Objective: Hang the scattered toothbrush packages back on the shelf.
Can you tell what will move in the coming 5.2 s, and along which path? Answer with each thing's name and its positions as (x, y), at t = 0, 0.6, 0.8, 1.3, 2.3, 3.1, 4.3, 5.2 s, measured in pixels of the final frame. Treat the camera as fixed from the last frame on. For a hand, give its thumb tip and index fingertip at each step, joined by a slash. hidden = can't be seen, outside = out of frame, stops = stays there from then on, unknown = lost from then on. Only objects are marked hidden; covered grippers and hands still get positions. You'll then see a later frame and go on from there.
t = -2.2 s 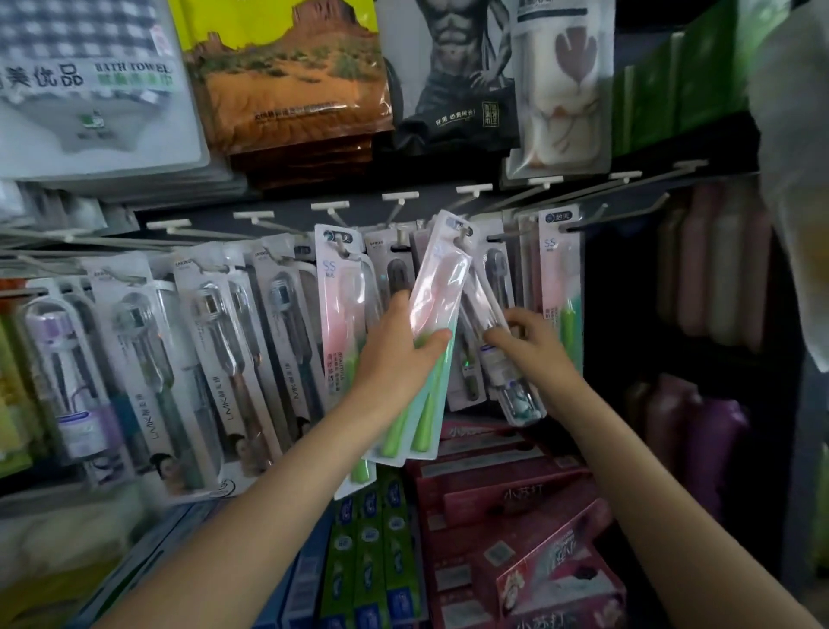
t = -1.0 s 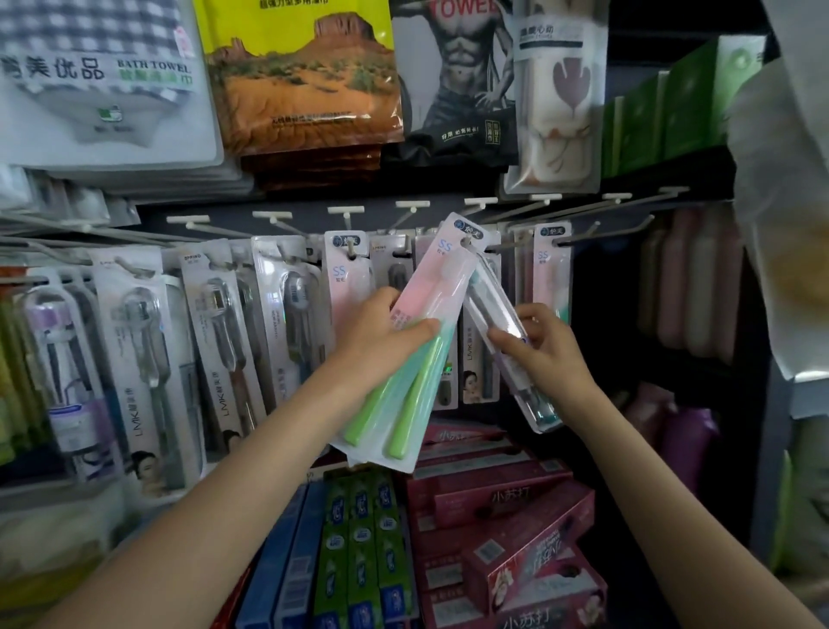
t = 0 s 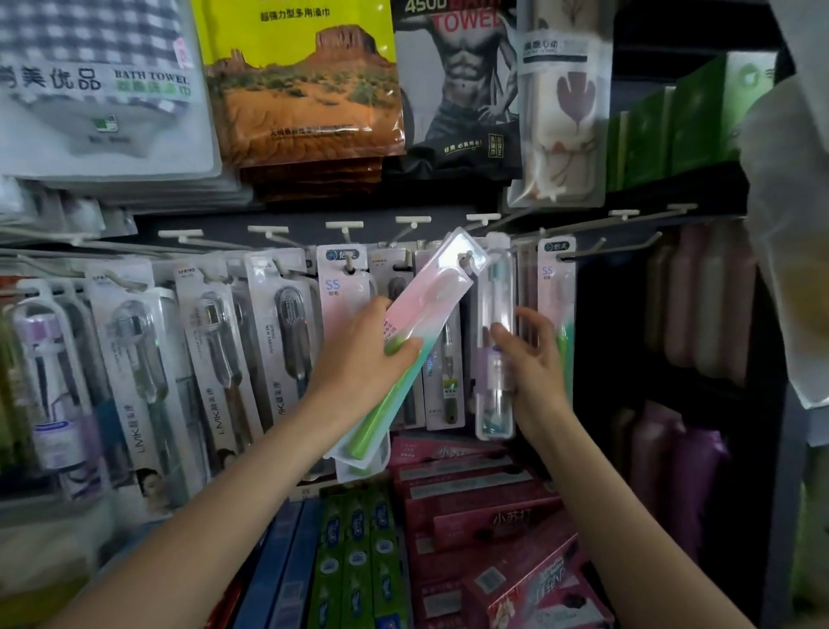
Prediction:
clear-cased teal toothbrush: (495, 340) (524, 399) (543, 372) (194, 409) (7, 418) (7, 418) hidden hidden
pink-green toothbrush pack bunch: (408, 348) (450, 351) (464, 357) (464, 357) (464, 357) (464, 357) (450, 333) (437, 325)
pink-green toothbrush pack: (558, 311) (558, 311) (558, 311) (558, 311) (558, 311) (558, 311) (558, 311) (604, 316)
left hand: (420, 331)/(403, 320) (457, 346)/(435, 344) (462, 377)/(432, 342) (83, 381)/(76, 347) outside (114, 387)/(55, 326) (463, 366)/(424, 323) (444, 365)/(419, 327)
right hand: (485, 330)/(504, 308) (511, 393)/(526, 374) (529, 386)/(546, 353) (150, 424)/(182, 333) outside/(36, 361) (280, 409)/(291, 365) (548, 368)/(580, 346) (608, 354)/(618, 303)

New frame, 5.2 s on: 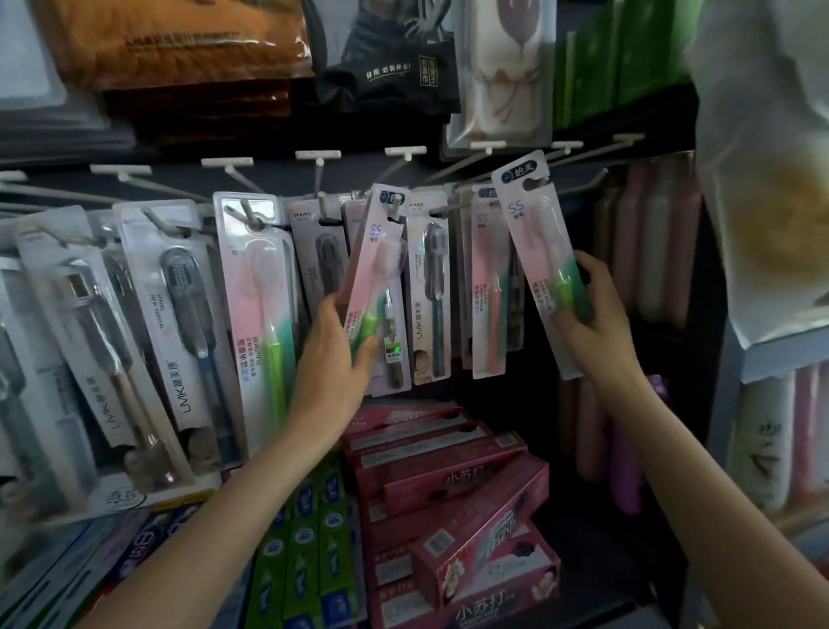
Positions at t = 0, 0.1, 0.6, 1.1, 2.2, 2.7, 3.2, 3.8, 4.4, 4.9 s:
pink-green toothbrush pack: (547, 266) (548, 265) (489, 327) (459, 281) (446, 291) stops
white toothbrush pack with green label: (392, 337) (392, 337) (392, 337) (392, 337) (443, 314) (553, 302) (541, 281) (524, 282) (524, 282) hidden
white pack with brown toothbrush: hidden hidden hidden hidden hidden hidden (396, 322) (396, 322) (391, 313) (519, 336)
left hand: (379, 329)/(350, 289) (375, 330)/(343, 286) (375, 331)/(345, 287) (366, 332)/(338, 288) (369, 335)/(342, 288) (402, 338)/(363, 297) (377, 336)/(345, 295) (359, 335)/(334, 294) (347, 329)/(326, 286) (370, 333)/(342, 289)
right hand: (552, 306)/(562, 251) (547, 311)/(554, 256) (506, 359)/(502, 307) (469, 326)/(491, 282) (492, 333)/(454, 287) (565, 323)/(575, 297) (538, 291)/(551, 266) (460, 320)/(456, 308) (405, 344)/(405, 307) (553, 335)/(545, 329)

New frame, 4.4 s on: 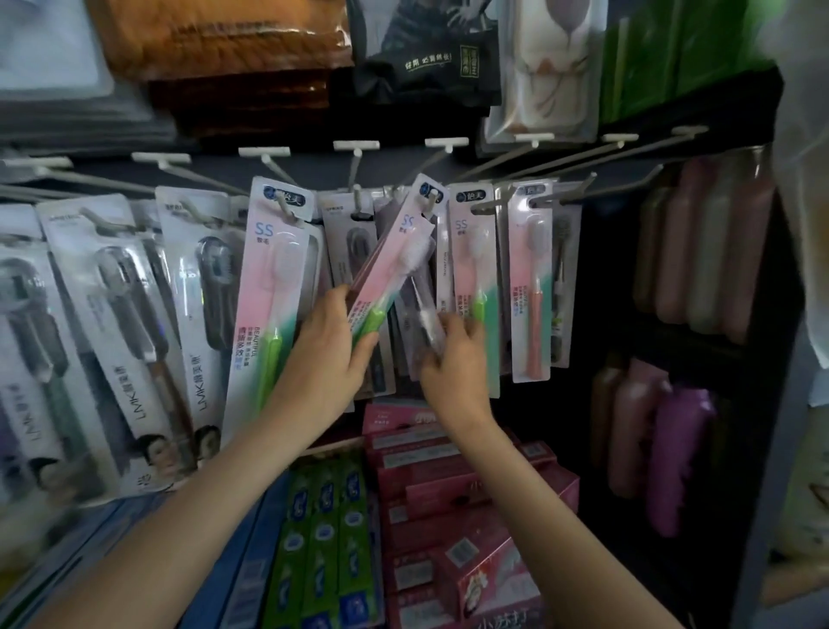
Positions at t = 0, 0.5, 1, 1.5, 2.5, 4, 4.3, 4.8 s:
white pack with brown toothbrush: (422, 311) (558, 341) (591, 314) (591, 283) (573, 277) hidden hidden hidden
dark blue toothbrush pack: hidden (416, 324) (416, 324) (416, 324) (419, 317) (603, 279) (594, 259) (600, 272)
left hand: (377, 325)/(357, 281) (400, 330)/(372, 284) (392, 333)/(370, 295) (389, 331)/(366, 287) (381, 326)/(362, 285) (398, 332)/(375, 286) stops
right hand: (434, 343)/(436, 306) (594, 341)/(586, 334) (583, 299)/(589, 319) (587, 270)/(586, 286) (418, 343)/(439, 293) (619, 294)/(625, 299) (614, 278)/(628, 285) (618, 290)/(628, 300)

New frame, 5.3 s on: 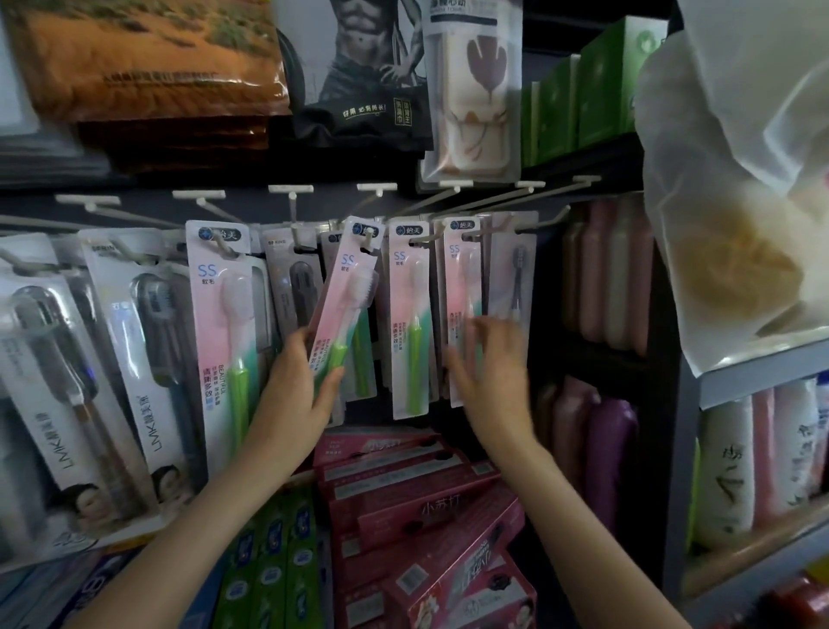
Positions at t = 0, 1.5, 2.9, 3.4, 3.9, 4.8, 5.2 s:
pink-green toothbrush pack bunch: (342, 309) (347, 347) (315, 438) (333, 448) (368, 335) (327, 329) (327, 329)
pink-green toothbrush pack: (409, 318) (397, 338) (394, 324) (405, 322) (405, 322) (447, 301) (467, 335)
pink-green toothbrush pack: (225, 348) (225, 348) (225, 348) (225, 348) (219, 366) (216, 353) (220, 350)
left hand: (345, 363)/(320, 321) (367, 354)/(366, 367) (324, 428)/(315, 384) (337, 358)/(336, 346) (250, 329)/(232, 286) (259, 355)/(191, 305) (260, 353)/(195, 302)
right hand: (448, 345)/(479, 318) (408, 341)/(415, 293) (376, 392)/(417, 336) (363, 421)/(366, 389) (371, 290)/(376, 285) (467, 321)/(469, 275) (465, 341)/(456, 300)

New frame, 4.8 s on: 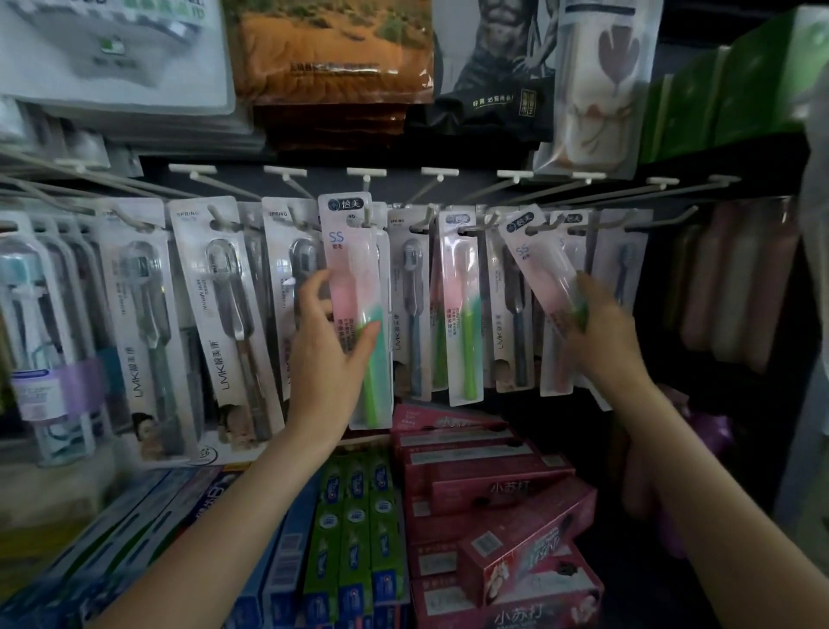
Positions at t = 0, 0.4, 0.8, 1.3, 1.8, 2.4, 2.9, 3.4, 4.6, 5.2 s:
pink-green toothbrush pack: (554, 292) (570, 327) (493, 315) (478, 317) (448, 262) (448, 262) (448, 262) (448, 262) hidden hidden
pink-green toothbrush pack: (356, 311) (360, 309) (349, 314) (343, 321) (387, 309) (444, 268) (469, 338) (488, 314) (466, 280) (466, 280)
LMK blue-grey toothbrush pack: (411, 305) (411, 305) (411, 305) (411, 305) (411, 305) (411, 305) (411, 305) (411, 305) (410, 304) (463, 313)
left hand: (381, 320)/(332, 269) (382, 318)/(334, 268) (374, 322)/(330, 268) (367, 322)/(326, 264) (372, 380)/(357, 318) (357, 374)/(358, 328) (344, 371)/(353, 323) (357, 380)/(378, 333) (362, 359)/(384, 327) (336, 370)/(360, 340)
right hand: (566, 314)/(572, 270) (561, 334)/(555, 293) (495, 319)/(493, 277) (473, 304)/(486, 264) (376, 312)/(390, 295) (458, 282)/(422, 218) (478, 348)/(454, 291) (480, 304)/(496, 257) (397, 321)/(429, 297) (458, 323)/(448, 297)

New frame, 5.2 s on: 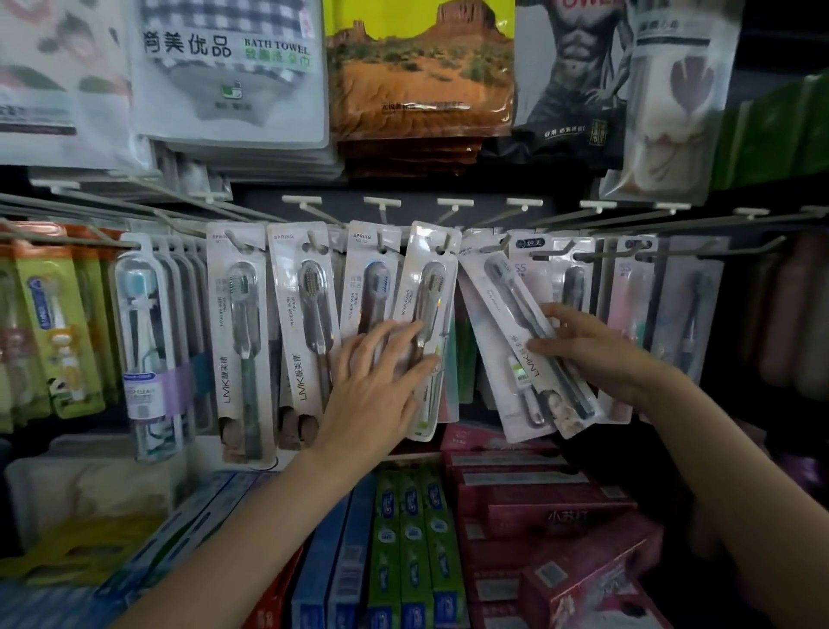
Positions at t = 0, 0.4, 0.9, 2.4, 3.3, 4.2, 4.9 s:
LMK blue-grey toothbrush pack: (534, 337) (551, 330) (540, 348) (384, 370) (424, 338) (454, 337) (450, 331)
purple toothbrush pack: (508, 376) (475, 317) (475, 317) (475, 317) (483, 333) (667, 385) (708, 338)
left hand: (406, 387)/(428, 359) (403, 387)/(423, 360) (405, 385)/(425, 359) (370, 338)/(364, 326) (418, 301)/(416, 283) (437, 309)/(429, 294) (432, 312)/(426, 295)
right hand: (526, 346)/(516, 320) (542, 331)/(540, 290) (561, 362)/(533, 327) (487, 340)/(488, 330) (478, 339)/(488, 314) (673, 378)/(660, 376) (712, 341)/(747, 342)

